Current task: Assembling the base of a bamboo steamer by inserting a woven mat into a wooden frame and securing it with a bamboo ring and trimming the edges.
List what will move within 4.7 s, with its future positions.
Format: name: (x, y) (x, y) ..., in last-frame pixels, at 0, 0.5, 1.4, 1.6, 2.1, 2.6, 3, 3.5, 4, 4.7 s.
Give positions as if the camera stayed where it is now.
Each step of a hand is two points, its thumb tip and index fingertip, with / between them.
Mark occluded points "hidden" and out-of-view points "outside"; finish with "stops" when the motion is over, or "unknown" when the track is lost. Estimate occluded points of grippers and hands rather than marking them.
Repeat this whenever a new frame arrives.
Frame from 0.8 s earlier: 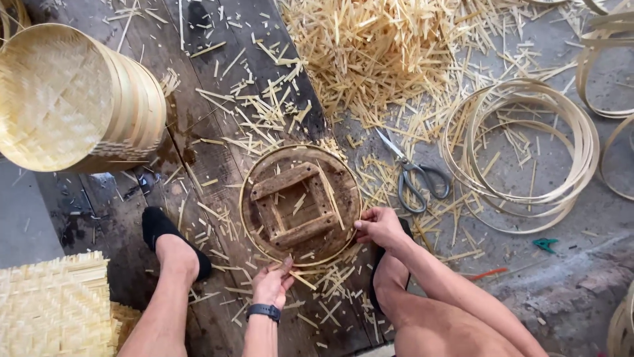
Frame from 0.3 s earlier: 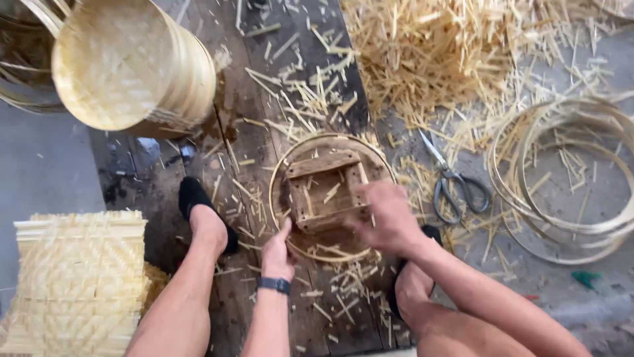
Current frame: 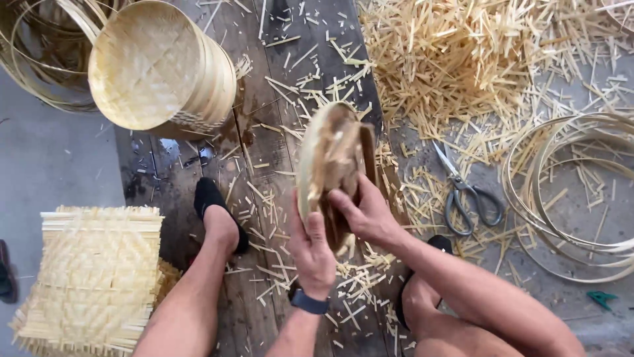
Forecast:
round wooden mold: (344, 174) (430, 218) (333, 191) (333, 191) (333, 191) (333, 191) (333, 191) (333, 191) hidden hidden
round woven bamboo steamer base: (319, 174) (276, 175) (328, 190) (322, 164) (88, 42) (101, 47) (111, 73) stops
square woven bamboo mat: (94, 278) (94, 278) (94, 278) (94, 278) (94, 278) (94, 278) (94, 278) (99, 257) (334, 192) (339, 193)
left hand: (311, 212)/(295, 181) (206, 182)/(223, 171) (368, 258)/(370, 230) (333, 235)/(346, 218) (169, 101)/(176, 82) (179, 101)/(183, 85) (176, 249)/(105, 228) (26, 282)/(41, 292) (324, 266)/(325, 243) (287, 206)/(277, 207)
right hand: (329, 201)/(344, 187) (442, 186)/(418, 186) (400, 239)/(407, 244) (400, 237)/(407, 241) (408, 242)/(414, 244) (405, 238)/(411, 238) (408, 237)/(414, 237) (408, 229)/(415, 232) (419, 188)/(407, 193) (347, 220)/(349, 186)

